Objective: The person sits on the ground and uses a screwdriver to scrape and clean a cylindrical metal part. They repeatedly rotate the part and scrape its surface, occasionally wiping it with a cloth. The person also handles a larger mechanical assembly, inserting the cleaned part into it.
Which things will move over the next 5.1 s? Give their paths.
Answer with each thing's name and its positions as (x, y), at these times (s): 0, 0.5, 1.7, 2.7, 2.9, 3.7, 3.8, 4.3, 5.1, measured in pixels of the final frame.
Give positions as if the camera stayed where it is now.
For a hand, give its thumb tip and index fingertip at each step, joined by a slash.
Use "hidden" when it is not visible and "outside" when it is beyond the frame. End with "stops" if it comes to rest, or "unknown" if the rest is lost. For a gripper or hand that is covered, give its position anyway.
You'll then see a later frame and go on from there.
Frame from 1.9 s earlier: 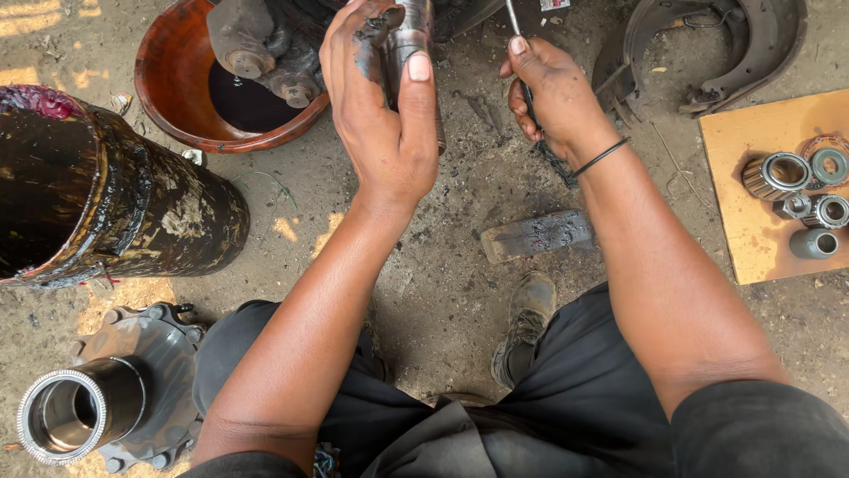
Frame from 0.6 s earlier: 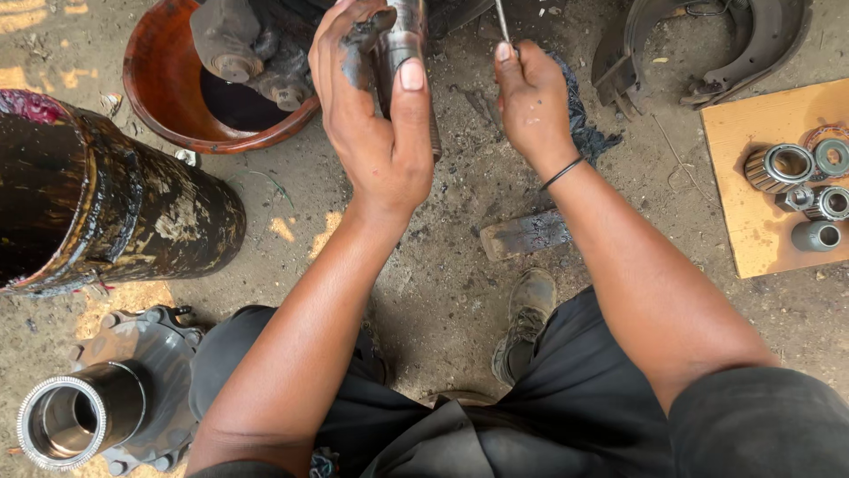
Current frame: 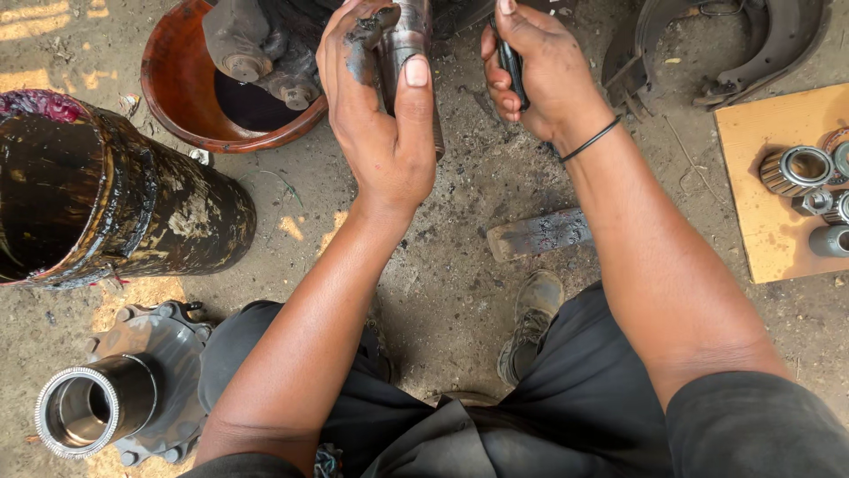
black-handled screwdriver: (505, 46) (521, 27) (522, 5) (503, 32) (506, 1) (488, 78) (492, 73) (501, 55) (554, 33)
left hand: (417, 65)/(388, 23) (416, 69)/(388, 23) (414, 67)/(386, 21) (418, 64)/(376, 20) (417, 68)/(376, 23) (416, 58)/(387, 34) (417, 58)/(384, 34) (416, 61)/(389, 41) (410, 53)/(385, 43)
right hand: (507, 8)/(495, 51) (509, 29)/(524, 61) (510, 7)/(514, 43) (483, 25)/(494, 52) (486, 12)/(489, 42) (483, 73)/(489, 107) (482, 75)/(490, 110) (491, 60)/(491, 97) (542, 33)/(550, 65)

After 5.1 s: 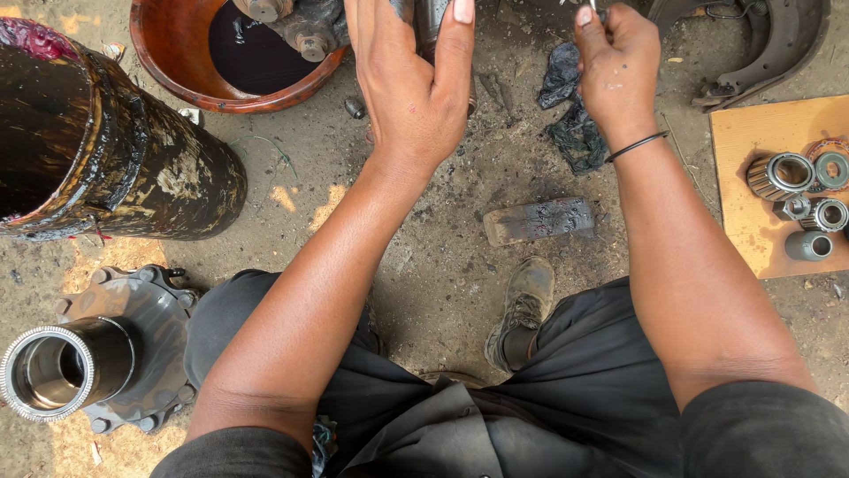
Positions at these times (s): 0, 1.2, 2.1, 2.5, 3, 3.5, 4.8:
black-handled screwdriver: (594, 9) (574, 36) (538, 33) hidden hidden hidden (585, 22)
right hand: (581, 7)/(584, 44) (557, 40)/(567, 65) (527, 35)/(528, 57) (613, 8)/(593, 24) (573, 11)/(566, 28) (578, 5)/(567, 27) (589, 28)/(596, 57)

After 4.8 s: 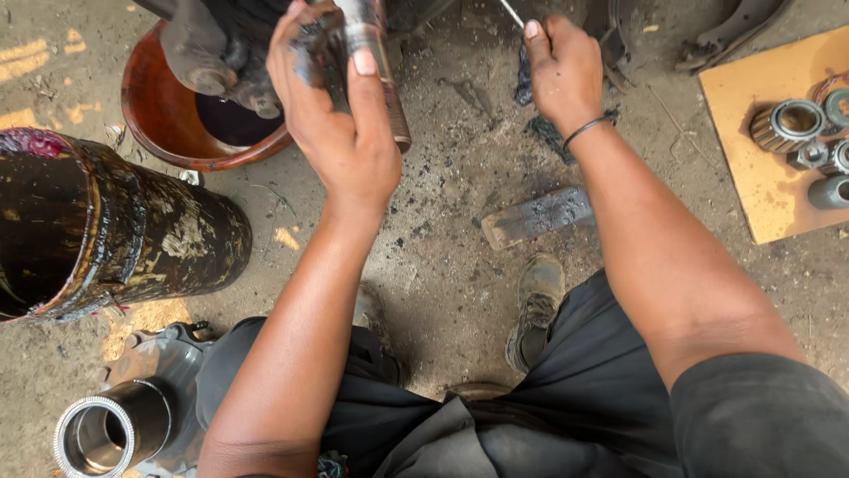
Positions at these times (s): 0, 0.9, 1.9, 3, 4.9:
black-handled screwdriver: (520, 23) (495, 66) (513, 41) hidden hidden
left hand: (356, 60)/(327, 27) (360, 63)/(313, 22) (395, 74)/(350, 22) (374, 60)/(351, 27) (430, 66)/(398, 20)
right hand: (524, 28)/(540, 53) (512, 49)/(489, 95) outside/(501, 41) outside unknown

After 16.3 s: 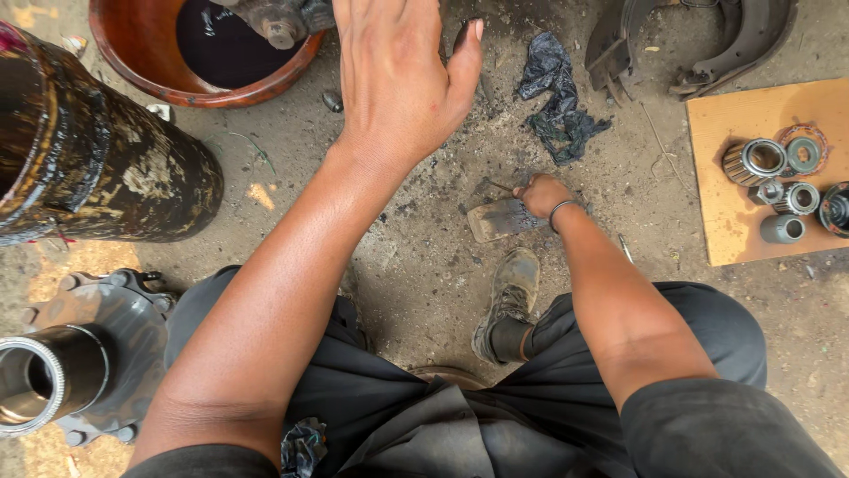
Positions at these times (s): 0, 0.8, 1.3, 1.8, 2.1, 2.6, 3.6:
black-handled screwdriver: (512, 191) (506, 196) (495, 131) (542, 97) (593, 60) outside outside
left hand: (460, 30)/outside (465, 24)/outside (477, 21)/outside (465, 25)/outside (472, 12)/outside outside (443, 1)/outside
right hand: (524, 197)/(531, 200) (522, 217)/(521, 207) (493, 146)/(504, 159) (508, 162)/(522, 155) (592, 80)/(606, 54) outside outside

